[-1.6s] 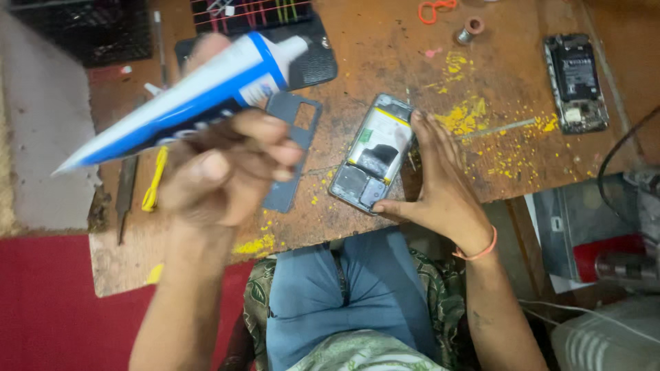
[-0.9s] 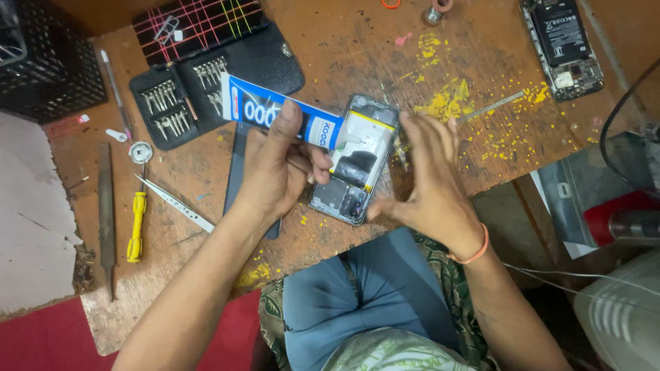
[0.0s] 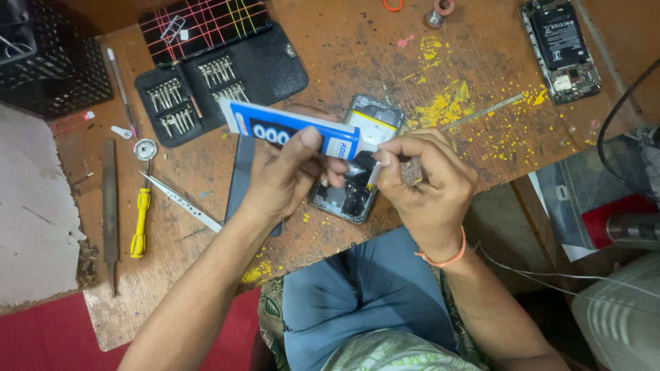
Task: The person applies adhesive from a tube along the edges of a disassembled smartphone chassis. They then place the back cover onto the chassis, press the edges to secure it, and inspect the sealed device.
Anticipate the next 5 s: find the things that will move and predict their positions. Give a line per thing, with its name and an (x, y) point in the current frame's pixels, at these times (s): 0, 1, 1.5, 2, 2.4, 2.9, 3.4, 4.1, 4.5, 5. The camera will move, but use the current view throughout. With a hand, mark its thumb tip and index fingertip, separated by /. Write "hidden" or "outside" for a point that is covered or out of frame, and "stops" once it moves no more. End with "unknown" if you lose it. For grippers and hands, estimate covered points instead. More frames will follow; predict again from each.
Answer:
blue and white adhesive tube: (294, 130) (321, 165) (317, 157) (305, 142) (274, 130) (281, 131) (276, 124) (245, 107) (247, 104) (209, 100)
left hand: (310, 133)/(330, 123) (352, 183)/(356, 139) (342, 174)/(356, 132) (315, 156)/(343, 128) (278, 135)/(315, 110) (264, 128)/(320, 120) (300, 125)/(308, 92) (265, 101)/(269, 65) (266, 97)/(276, 67) (234, 90)/(224, 51)
right hand: (384, 153)/(392, 147) (409, 137)/(408, 132) (410, 138)/(405, 132) (411, 142)/(400, 137) (429, 146)/(416, 156) (427, 144)/(411, 139) (497, 126)/(495, 113) (385, 145)/(400, 80) (326, 103)/(312, 86) (386, 113)/(380, 55)

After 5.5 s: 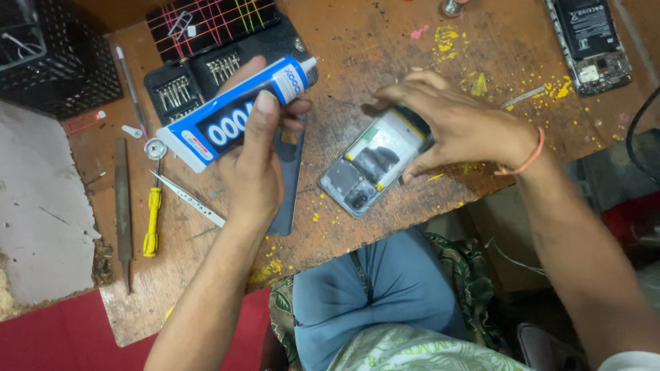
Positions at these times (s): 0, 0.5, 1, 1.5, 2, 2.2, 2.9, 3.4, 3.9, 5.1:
blue and white adhesive tube: (237, 113) (300, 148) (322, 150) (303, 175) (328, 190) (334, 189) (323, 181) stops
open smartphone chassis with yellow-edged battery: (375, 161) (408, 149) (414, 150) (395, 159) (389, 161) (392, 161) (385, 160) stops
left hand: (265, 103)/(258, 64) (339, 148)/(326, 110) (352, 158)/(342, 124) (342, 167)/(324, 144) (365, 185)/(343, 171) (371, 183)/(347, 173) (356, 171)/(337, 169) (356, 170)/(337, 167) (349, 166)/(333, 163) (350, 170)/(334, 164)
right hand: (410, 183)/(375, 96) (396, 194)/(431, 125) (426, 180)/(450, 124) (412, 185)/(425, 154) (408, 185)/(412, 159) (409, 188)/(413, 163) stops

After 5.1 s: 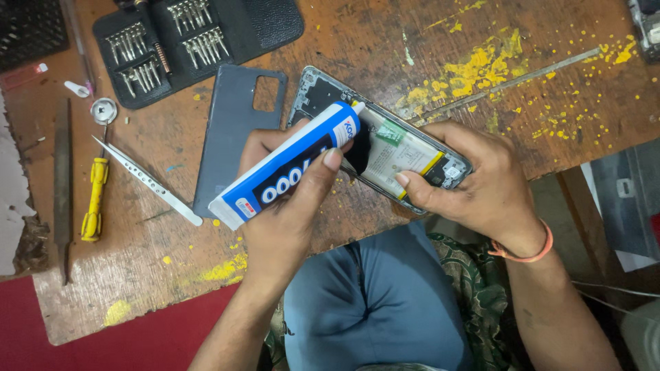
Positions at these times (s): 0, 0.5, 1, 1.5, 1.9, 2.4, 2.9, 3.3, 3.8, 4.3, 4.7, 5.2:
blue and white adhesive tube: (289, 164) (299, 169) (291, 166) (309, 173) (304, 173) (319, 181) (319, 182) (324, 184) (339, 191) (334, 185) (335, 187) (329, 195)
left hand: (331, 155)/(310, 144) (341, 161)/(317, 153) (335, 155)/(313, 147) (350, 168)/(326, 154) (350, 167)/(326, 155) (361, 179)/(334, 157) (363, 179)/(336, 157) (365, 182)/(336, 162) (372, 190)/(347, 161) (373, 186)/(348, 154) (373, 185)/(348, 156) (371, 192)/(341, 160)

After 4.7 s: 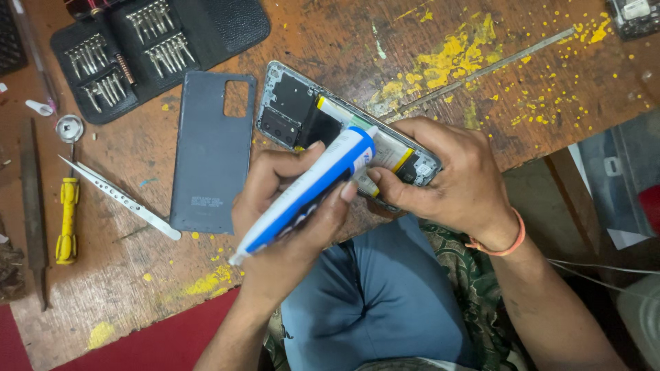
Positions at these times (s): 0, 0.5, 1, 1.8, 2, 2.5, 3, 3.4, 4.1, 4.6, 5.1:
blue and white adhesive tube: (307, 193) (302, 203) (309, 209) (308, 205) (306, 204) (317, 208) (312, 207) (313, 207) (327, 217) (330, 219) (326, 214)
left hand: (346, 187)/(318, 159) (345, 195)/(311, 165) (347, 200)/(318, 175) (349, 199)/(318, 175) (348, 197)/(318, 175) (355, 202)/(325, 175) (353, 201)/(321, 177) (351, 200)/(321, 176) (363, 212)/(335, 177) (367, 214)/(337, 181) (363, 210)/(335, 177)
right hand: (376, 175)/(386, 139) (373, 174)/(385, 137) (372, 179)/(381, 140) (371, 179)/(379, 141) (369, 178)/(379, 140) (371, 176)/(379, 138) (373, 180)/(383, 136) (374, 181)/(382, 136) (375, 184)/(381, 137) stops

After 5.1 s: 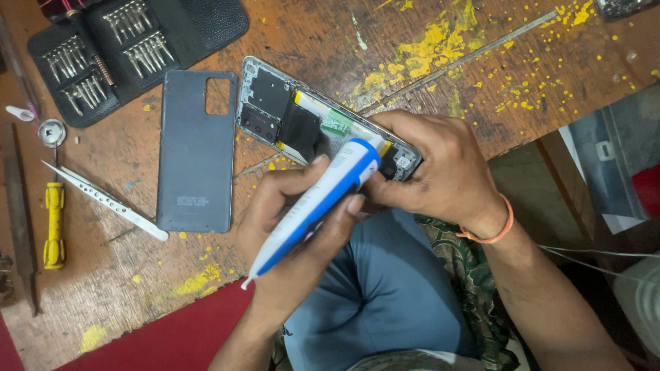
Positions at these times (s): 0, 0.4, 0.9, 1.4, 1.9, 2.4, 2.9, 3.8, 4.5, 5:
blue and white adhesive tube: (315, 207) (321, 213) (326, 217) (331, 223) (337, 228) (317, 214) (328, 218) (329, 221) (331, 211) (325, 219)
left hand: (352, 202)/(322, 168) (359, 209)/(329, 171) (368, 213)/(340, 170) (373, 216)/(348, 175) (382, 225)/(358, 183) (358, 208)/(327, 172) (371, 216)/(344, 173) (371, 220)/(348, 186) (375, 214)/(349, 180) (366, 215)/(343, 190)
right hand: (363, 176)/(367, 126) (365, 187)/(365, 127) (362, 190)/(364, 125) (364, 187)/(364, 124) (362, 179)/(364, 124) (368, 185)/(366, 124) (363, 188)/(363, 125) (362, 184)/(364, 126) (369, 195)/(364, 118) (378, 215)/(364, 117)

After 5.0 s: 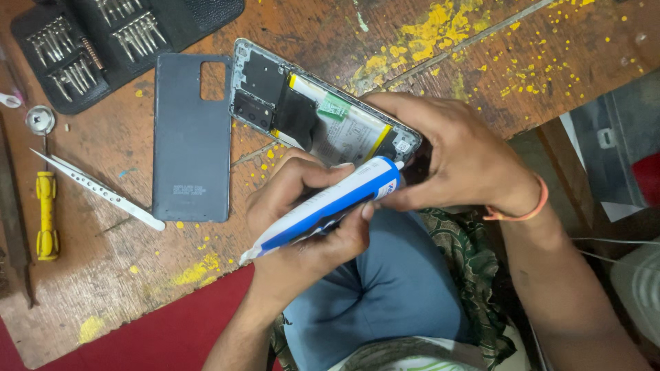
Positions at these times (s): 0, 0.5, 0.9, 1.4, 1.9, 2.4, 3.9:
blue and white adhesive tube: (325, 207) (319, 215) (317, 214) (316, 207) (323, 200) (304, 217) (348, 233)
open smartphone chassis with yellow-edged battery: (325, 113) (323, 110) (326, 104) (325, 102) (323, 102) (326, 100) (333, 53)
left hand: (367, 203)/(344, 177) (359, 204)/(340, 185) (355, 205)/(339, 190) (358, 200)/(334, 183) (367, 197)/(340, 175) (349, 207)/(330, 188) (343, 278)/(352, 256)
right hand: (379, 203)/(364, 102) (417, 122)/(373, 105) (457, 123)/(368, 103) (457, 132)/(370, 102) (454, 139)/(366, 105) (456, 131)/(372, 103) (356, 248)/(352, 232)

